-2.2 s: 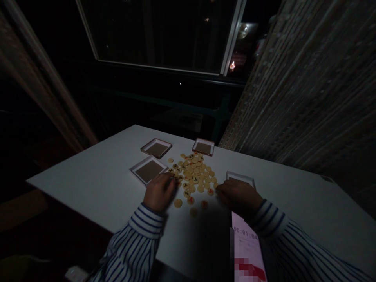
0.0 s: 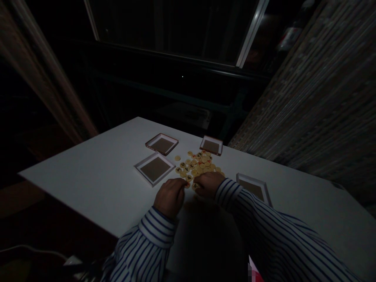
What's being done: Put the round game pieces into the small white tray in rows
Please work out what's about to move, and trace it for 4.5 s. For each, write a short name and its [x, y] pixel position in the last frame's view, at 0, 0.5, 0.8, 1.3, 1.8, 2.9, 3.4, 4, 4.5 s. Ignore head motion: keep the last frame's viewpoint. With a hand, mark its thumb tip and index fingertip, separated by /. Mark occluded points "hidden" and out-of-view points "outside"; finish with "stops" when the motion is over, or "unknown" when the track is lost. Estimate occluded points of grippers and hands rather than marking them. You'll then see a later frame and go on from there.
round wooden piece with black character: [196, 186] [203, 179] [209, 176] [219, 177] [232, 180] [253, 187] [252, 186] [249, 189] [248, 187]
left hand: [182, 188]/[187, 184] [182, 187]/[187, 184] [183, 188]/[187, 184] [184, 188]/[187, 184] [191, 189]/[193, 183] [254, 187]/[251, 184] [252, 187]/[248, 183] [247, 188]/[247, 185] [247, 187]/[245, 184]
right hand: [198, 190]/[198, 186] [203, 182]/[204, 179] [210, 181]/[208, 174] [220, 182]/[217, 174] [234, 187]/[229, 178] [253, 194]/[248, 182] [252, 191]/[248, 183] [251, 186]/[247, 186] [249, 192]/[244, 185]

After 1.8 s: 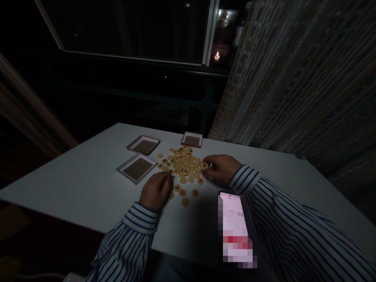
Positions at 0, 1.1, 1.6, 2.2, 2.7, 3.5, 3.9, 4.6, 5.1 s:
round wooden piece with black character: [204, 165] [222, 168] [222, 167] [220, 170] [220, 168] [223, 172] [221, 176] [220, 178] hidden
left hand: [169, 179]/[172, 174] [221, 167]/[220, 165] [220, 168]/[219, 165] [218, 169]/[219, 168] [218, 169]/[218, 167] [217, 170]/[218, 169] [215, 171]/[217, 170] stops
right hand: [205, 170]/[203, 164] [221, 174]/[218, 165] [222, 171]/[219, 165] [221, 168]/[219, 169] [220, 173]/[217, 168] [223, 176]/[222, 174] [221, 179]/[220, 178] [221, 178]/[222, 179] [221, 180]/[222, 181]

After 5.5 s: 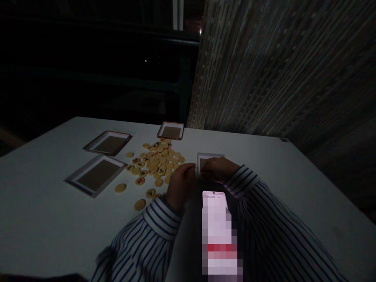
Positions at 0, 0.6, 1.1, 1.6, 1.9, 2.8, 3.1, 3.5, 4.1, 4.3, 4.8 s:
round wooden game piece: [140, 204] [140, 204] [140, 204] [161, 209] [162, 210] [153, 198] [157, 200] hidden hidden hidden hidden
left hand: [194, 169]/[196, 165] [165, 166]/[166, 160] [160, 214]/[158, 201] [162, 214]/[161, 205] [163, 213]/[164, 205] [151, 199]/[156, 195] [154, 201]/[158, 196] [136, 204]/[133, 194] [142, 208]/[142, 198] stops
right hand: [204, 174]/[206, 175] [199, 169]/[195, 168] [182, 196]/[180, 193] [179, 193]/[172, 189] [180, 191]/[173, 187] [156, 209]/[157, 198] [160, 203]/[159, 199] [170, 197]/[171, 199] [166, 195]/[169, 197] [163, 197]/[169, 197] [160, 175]/[161, 172]

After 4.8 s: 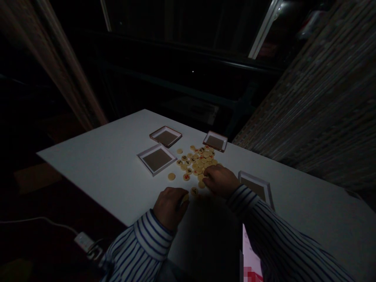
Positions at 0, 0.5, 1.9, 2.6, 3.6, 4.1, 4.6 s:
round wooden piece with red character: [185, 198] hidden [178, 187] [185, 185] hidden hidden hidden
round wooden piece with red character: hidden hidden hidden hidden hidden [195, 167] [184, 172]
left hand: [186, 200]/[188, 193] [187, 197]/[189, 196] [174, 186]/[176, 182] [169, 184]/[170, 180] [171, 165]/[173, 161] [180, 173]/[181, 167] [186, 176]/[187, 169]
right hand: [205, 179]/[205, 176] [197, 180]/[197, 179] [183, 188]/[181, 184] [186, 187]/[185, 182] [197, 172]/[202, 171] [195, 167]/[196, 169] [187, 169]/[186, 172]

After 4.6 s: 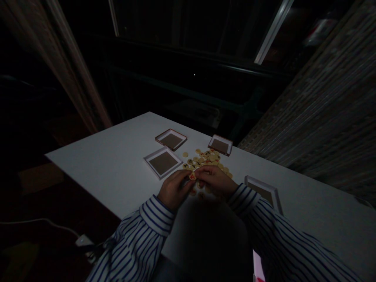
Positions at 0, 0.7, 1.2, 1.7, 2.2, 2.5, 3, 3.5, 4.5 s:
round wooden piece with red character: [192, 177] [218, 168] hidden hidden hidden hidden hidden hidden hidden
round wooden piece with red character: hidden hidden hidden hidden [208, 163] [215, 163] [235, 164] [231, 167] hidden
left hand: [194, 181]/[194, 174] [188, 177]/[186, 177] [189, 178]/[187, 179] [188, 178]/[188, 176] [189, 177]/[189, 173] [189, 177]/[188, 174] [202, 163]/[201, 158] stops
right hand: [195, 174]/[194, 177] [218, 167]/[216, 168] [215, 171]/[212, 169] [208, 172]/[205, 171] [208, 164]/[205, 160] [216, 162]/[212, 158] [235, 164]/[233, 161] [231, 167]/[231, 167] [214, 161]/[211, 159]

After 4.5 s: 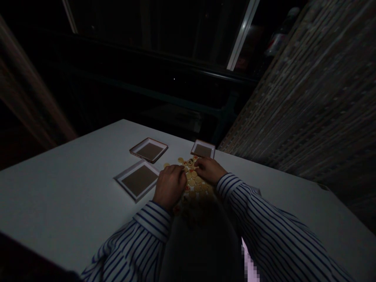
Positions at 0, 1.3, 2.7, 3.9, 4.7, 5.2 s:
round wooden piece with red character: [196, 168] [192, 167] [210, 165] hidden hidden hidden
round wooden piece with red character: hidden hidden hidden [196, 175] [198, 174] [202, 181]
left hand: [184, 173]/[186, 169] [191, 172]/[191, 164] [183, 169]/[184, 167] [194, 179]/[195, 171] [198, 177]/[197, 172] [200, 180]/[199, 177]
right hand: [198, 170]/[195, 167] [195, 169]/[191, 162] [209, 168]/[209, 166] [200, 172]/[198, 174] [201, 175]/[197, 170] [203, 186]/[200, 180]

